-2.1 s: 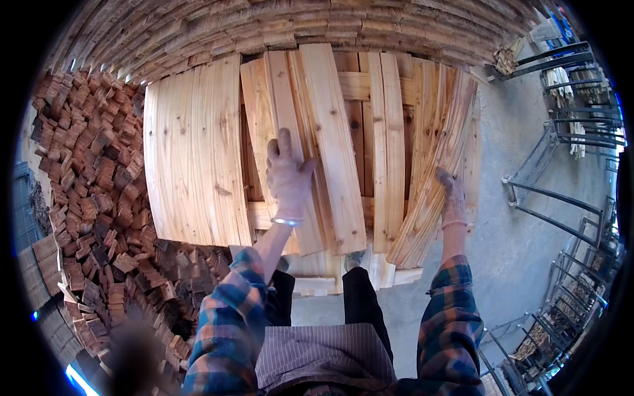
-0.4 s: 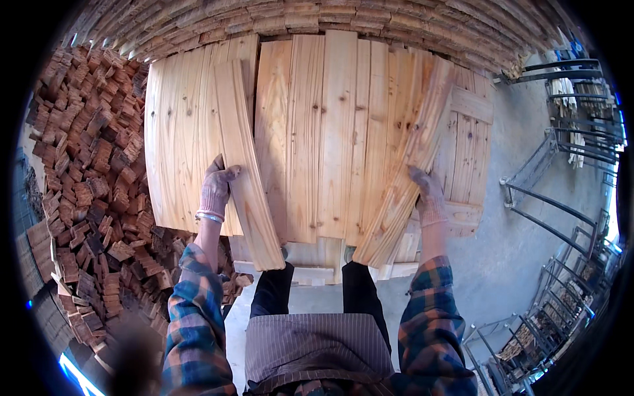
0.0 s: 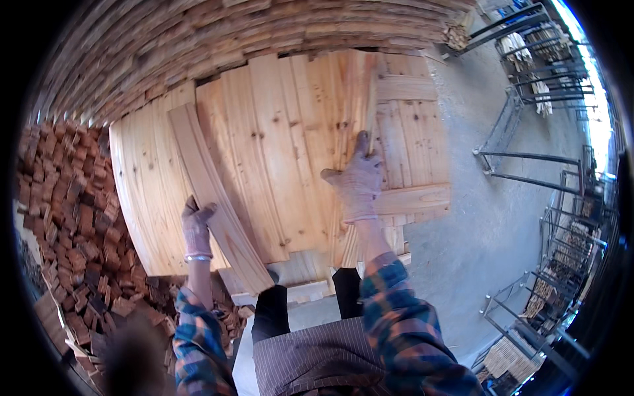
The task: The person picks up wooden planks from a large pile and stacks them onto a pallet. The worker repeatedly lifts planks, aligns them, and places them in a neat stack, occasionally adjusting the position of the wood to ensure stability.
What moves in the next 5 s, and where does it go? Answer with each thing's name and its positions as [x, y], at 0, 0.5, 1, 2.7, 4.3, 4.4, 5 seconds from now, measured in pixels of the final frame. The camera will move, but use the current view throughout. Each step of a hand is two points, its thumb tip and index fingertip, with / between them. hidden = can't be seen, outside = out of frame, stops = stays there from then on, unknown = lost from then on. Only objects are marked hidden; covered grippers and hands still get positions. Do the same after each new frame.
pale wooden plank: [210, 198] [361, 155] [350, 149] stops
small bunch of orange-toned planks: [355, 153] [432, 146] [424, 138] hidden [413, 133] stops
thin brownish wooden slat: hidden hidden hidden hidden [110, 299] [122, 291] [364, 259]
left hand: [215, 206]/[211, 192] [368, 164]/[348, 156] [317, 172]/[292, 147] outside [172, 365]/[147, 349] [174, 361]/[148, 343] [270, 260]/[255, 251]
right hand: [334, 174]/[369, 136] [419, 163]/[443, 133] [405, 158]/[430, 126] [125, 357]/[100, 345] [137, 339]/[135, 308] [139, 328]/[143, 299] [373, 245]/[368, 242]

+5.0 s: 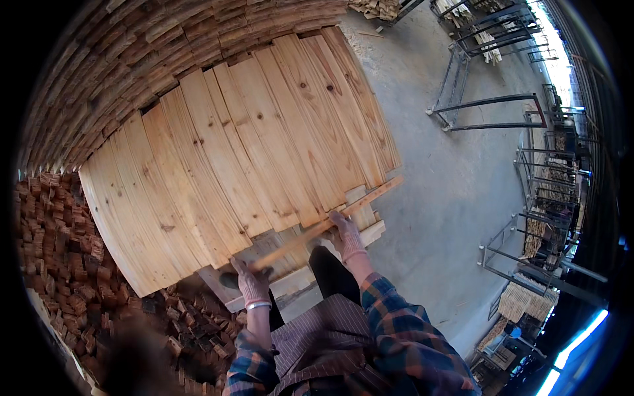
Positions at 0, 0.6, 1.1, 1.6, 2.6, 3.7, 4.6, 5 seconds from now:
thin brownish wooden slat: [325, 226] [319, 234] [214, 270] [152, 257] [116, 160] stops
light yellow wooden slat: hidden hidden hidden hidden hidden [78, 357] [182, 257] [166, 255]
left hand: [242, 249]/[230, 246] [256, 282]/[239, 272] [199, 271]/[205, 264] [188, 274]/[181, 266] [204, 357]/[200, 346] unknown
right hand: [333, 213]/[329, 212] [318, 244]/[321, 230] [246, 276]/[227, 243] [207, 262]/[179, 234] [152, 218]/[130, 198] [80, 335]/[74, 330] [259, 236]/[225, 215] [248, 228]/[216, 207]

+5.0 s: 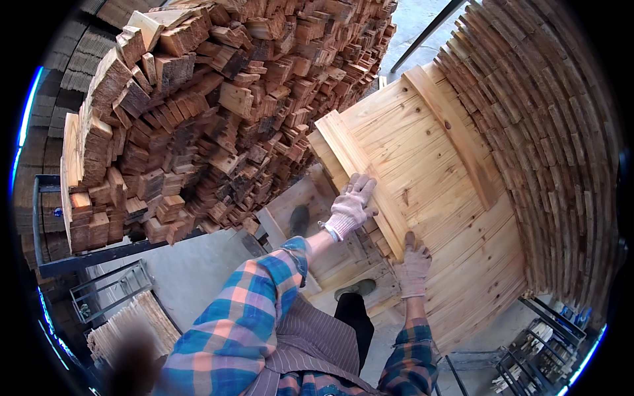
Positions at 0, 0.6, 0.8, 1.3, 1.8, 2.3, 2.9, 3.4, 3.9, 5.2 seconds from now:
light yellow wooden slat: [365, 180] [372, 172] [336, 145] stops
thick bundle of wooden planks: [75, 178] [75, 178] [75, 178] [78, 190] [73, 173] [85, 172] [101, 209] [142, 240] [360, 155] [405, 162]
left hand: [376, 213]/[372, 181] [191, 232]/[165, 208] [114, 253]/[96, 252] [73, 211]/[60, 218] [62, 196]/[58, 207] [80, 207]/[81, 206] [87, 246]/[102, 235] [156, 288]/[158, 277] [295, 191]/[307, 170] [396, 188]/[396, 151]
right hand: [394, 262]/[412, 233] [365, 235]/[374, 200] [265, 216]/[250, 171] [109, 217]/[110, 178] [69, 199]/[79, 164] [75, 170]/[84, 149] [77, 187]/[93, 197] [129, 243]/[146, 243] [412, 239]/[381, 207] [504, 265]/[509, 250]

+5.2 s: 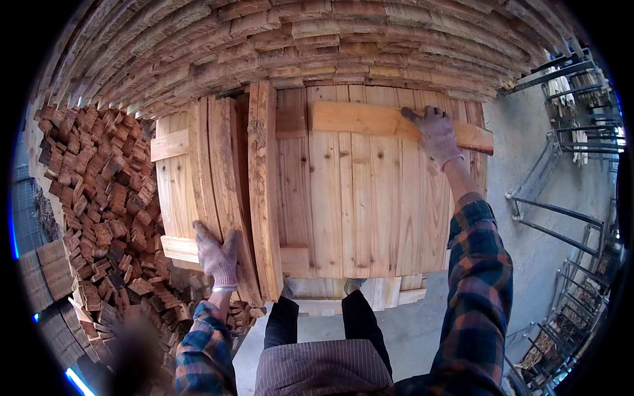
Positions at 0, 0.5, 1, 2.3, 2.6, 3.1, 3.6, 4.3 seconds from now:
thick bundle of wooden planks: [233, 193] [227, 192] [228, 200] [239, 195] [234, 200] [233, 201] [251, 200] [263, 196]
pinkish wooden slat: [265, 188] [265, 188] [324, 200] [389, 257] stops
pale pink wooden plank: hidden hidden hidden hidden hidden hidden [213, 203] [185, 198]
left hand: [231, 234]/[194, 222] [229, 229]/[196, 223] [243, 229]/[201, 221] [237, 225]/[197, 212] [215, 222]/[213, 213] [210, 222]/[211, 207] [207, 212]/[213, 208] [183, 213]/[181, 207]
right hand: [422, 126]/[406, 109] [355, 140]/[357, 117] [320, 227]/[341, 183] [259, 212]/[277, 190] [258, 211]/[268, 190] [257, 217]/[270, 189] [306, 212]/[324, 187] [299, 208]/[317, 190]

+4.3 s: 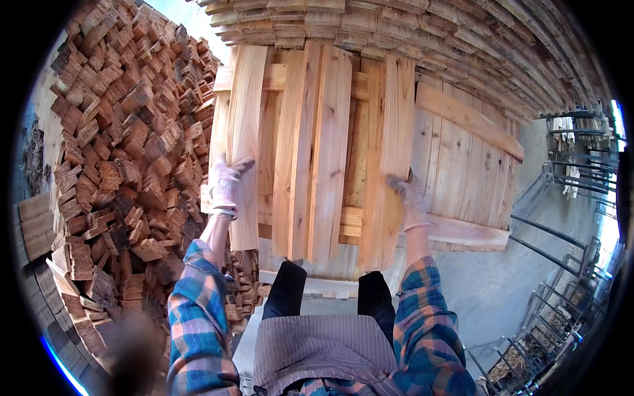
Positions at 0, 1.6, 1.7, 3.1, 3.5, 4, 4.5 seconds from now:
thick bundle of wooden planks: [342, 158] [350, 161] [351, 161] [338, 157] [319, 160] [307, 155] [308, 153]
pale pink wooden plank: [244, 144] [247, 137] [249, 137] [240, 139] [233, 131] [227, 134] [232, 130]
left hand: [238, 160]/[233, 154] [243, 157]/[227, 152] [245, 157]/[230, 152] [227, 145]/[229, 153] [217, 134]/[221, 135] [207, 151]/[211, 151] [220, 138]/[221, 141]
right hand: [385, 177]/[396, 164] [403, 197]/[406, 183] [401, 198]/[404, 184] [389, 170]/[393, 161] [357, 170]/[369, 159] [352, 171]/[358, 165] [335, 164]/[364, 126]

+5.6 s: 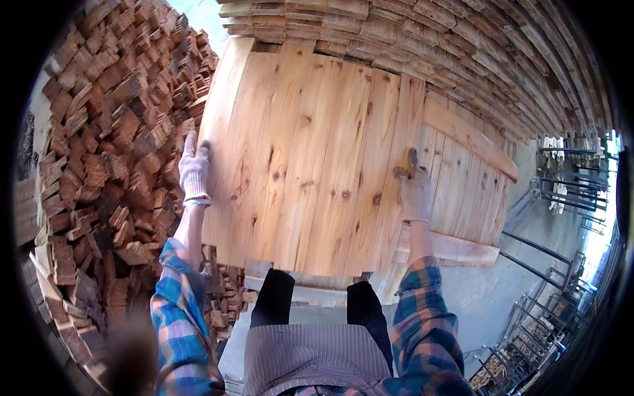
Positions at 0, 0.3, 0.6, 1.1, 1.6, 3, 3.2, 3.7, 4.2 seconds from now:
thick bundle of wooden planks: [322, 166] [321, 165] [319, 166] [331, 162] [327, 141] stops
small bundle of yellow planks: hidden hidden hidden hidden [42, 293] [45, 297] [46, 303] [133, 309] [473, 211]
left hand: [208, 142]/[196, 136] [229, 250]/[208, 243] [225, 225]/[239, 224] [280, 235]/[298, 232] [230, 332]/[231, 321] [86, 319]/[63, 312] [77, 325]/[61, 329] [156, 321]/[166, 287] [447, 212]/[446, 204]
right hand: [407, 177]/[415, 158] [343, 283]/[335, 283] [334, 254]/[314, 257] [350, 258]/[336, 262] [355, 253]/[351, 235] [62, 305]/[46, 265] [65, 308]/[48, 267] [272, 391]/[233, 330] [476, 223]/[474, 198]

